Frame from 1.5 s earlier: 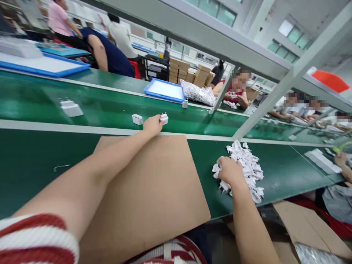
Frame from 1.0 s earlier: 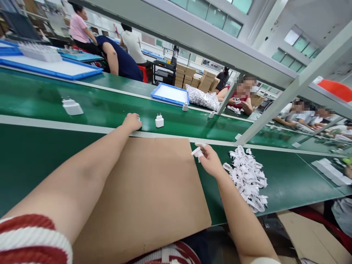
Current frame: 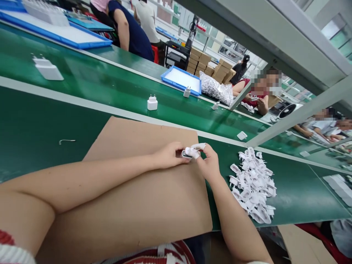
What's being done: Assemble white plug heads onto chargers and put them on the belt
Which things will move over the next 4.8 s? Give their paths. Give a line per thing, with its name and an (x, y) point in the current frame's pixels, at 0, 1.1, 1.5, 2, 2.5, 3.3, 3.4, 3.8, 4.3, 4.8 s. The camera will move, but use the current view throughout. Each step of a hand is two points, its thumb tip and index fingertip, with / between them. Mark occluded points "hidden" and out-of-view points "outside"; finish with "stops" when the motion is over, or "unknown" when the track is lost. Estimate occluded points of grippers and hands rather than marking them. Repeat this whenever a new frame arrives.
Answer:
white charger body: (186, 154) (187, 156) (187, 156) (181, 120) (169, 110) (153, 108) stops
white charger body: (241, 136) (241, 136) (241, 136) (241, 136) (241, 136) (222, 132) (222, 141) (200, 162) (186, 157) (182, 157)
white plug head: (192, 152) (191, 153) (189, 152) (182, 116) (170, 108) (154, 103) stops
white plug head: hidden hidden hidden hidden (211, 164) (226, 154) (233, 156) (210, 160) (190, 156) (184, 154)
left hand: (190, 161)/(186, 157) (188, 160)/(189, 152) (187, 160)/(185, 157) (183, 123)/(179, 119) (174, 111)/(168, 99) (207, 132)/(208, 128) (203, 139)/(202, 133) (192, 166)/(191, 156) (191, 164)/(189, 159) (191, 163)/(188, 161)
right hand: (193, 151)/(190, 149) (192, 155)/(188, 154) (191, 154)/(190, 147) (224, 162)/(222, 156) (200, 166)/(199, 157) (209, 149)/(209, 144) (214, 149)/(213, 144) (197, 156)/(200, 149) (193, 158)/(193, 155) (197, 158)/(192, 160)

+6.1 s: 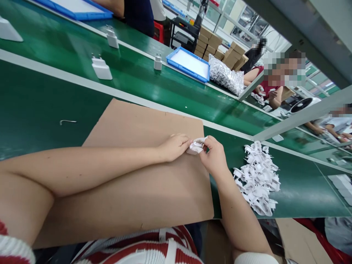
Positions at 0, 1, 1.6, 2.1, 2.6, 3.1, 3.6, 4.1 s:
white charger body: (193, 150) (171, 92) (168, 65) stops
white plug head: (196, 146) (172, 87) (168, 57) stops
left hand: (192, 140)/(191, 148) (172, 98)/(167, 91) (205, 143)/(213, 132) (202, 142)/(212, 142) (204, 149)/(213, 143) (199, 144)/(210, 142) (203, 145)/(212, 144) (203, 150)/(206, 153)
right hand: (201, 149)/(196, 151) (190, 146)/(190, 139) (234, 133)/(209, 137) (232, 132)/(203, 144) (233, 132)/(205, 149) (235, 131)/(204, 147) (215, 137)/(200, 140) (205, 139)/(196, 135)

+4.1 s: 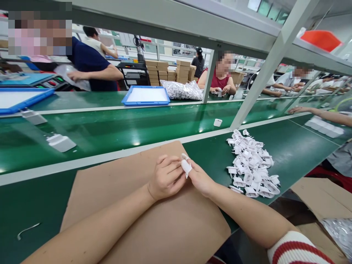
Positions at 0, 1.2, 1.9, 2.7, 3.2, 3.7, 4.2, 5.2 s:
white charger body: (218, 122) (218, 122) (218, 122) (218, 122) (218, 122) (188, 133) (179, 179) (168, 175)
white plug head: hidden hidden hidden (193, 150) (199, 145) (198, 148) (188, 157) (181, 166)
left hand: (184, 171)/(188, 172) (182, 163)/(187, 162) (183, 165)/(188, 167) (179, 161)/(184, 160) (173, 146)/(171, 139) (180, 133)/(179, 130) (183, 171)/(182, 164) (184, 173)/(181, 170)
right hand: (180, 161)/(175, 158) (230, 179)/(234, 166) (235, 154)/(233, 150) (192, 153)/(191, 146) (200, 148)/(196, 142) (197, 148)/(197, 143) (187, 157)/(189, 155) (186, 165)/(183, 168)

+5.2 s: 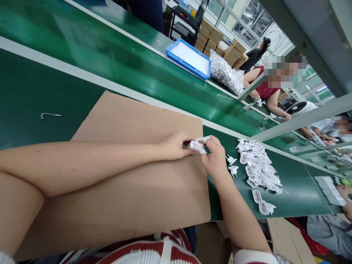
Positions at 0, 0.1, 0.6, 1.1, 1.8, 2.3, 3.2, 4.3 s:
white charger body: (193, 147) (193, 147) (194, 149) (204, 144) (220, 161) (224, 161) (225, 164) (224, 160)
white plug head: (197, 144) (197, 144) (198, 142) (199, 133) (216, 145) (219, 149) (214, 169) (212, 143)
left hand: (196, 153)/(194, 148) (197, 153)/(194, 148) (198, 152)/(193, 147) (203, 147)/(201, 144) (201, 170)/(223, 149) (204, 163)/(209, 140) (198, 157)/(205, 161) (209, 157)/(199, 140)
right hand: (202, 147)/(199, 148) (201, 146)/(199, 148) (198, 142)/(198, 143) (195, 153)/(208, 134) (207, 163)/(221, 152) (203, 161)/(218, 160) (209, 161)/(218, 163) (210, 167)/(222, 155)

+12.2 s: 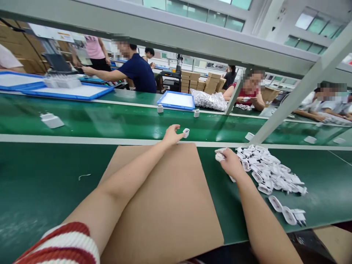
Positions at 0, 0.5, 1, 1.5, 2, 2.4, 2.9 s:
white charger body: (186, 133) (185, 134) (194, 163) stops
white plug head: (219, 156) (237, 161) (183, 156) (166, 157) (171, 161) (175, 154) (171, 154)
left hand: (185, 134)/(180, 126) (187, 137)/(186, 134) (199, 169)/(196, 165) (198, 169)/(193, 167) stops
right hand: (219, 158)/(214, 152) (210, 156)/(211, 154) (199, 162)/(200, 158) (202, 164)/(195, 164) (203, 163)/(200, 167) (205, 158)/(198, 155) (202, 164)/(196, 164)

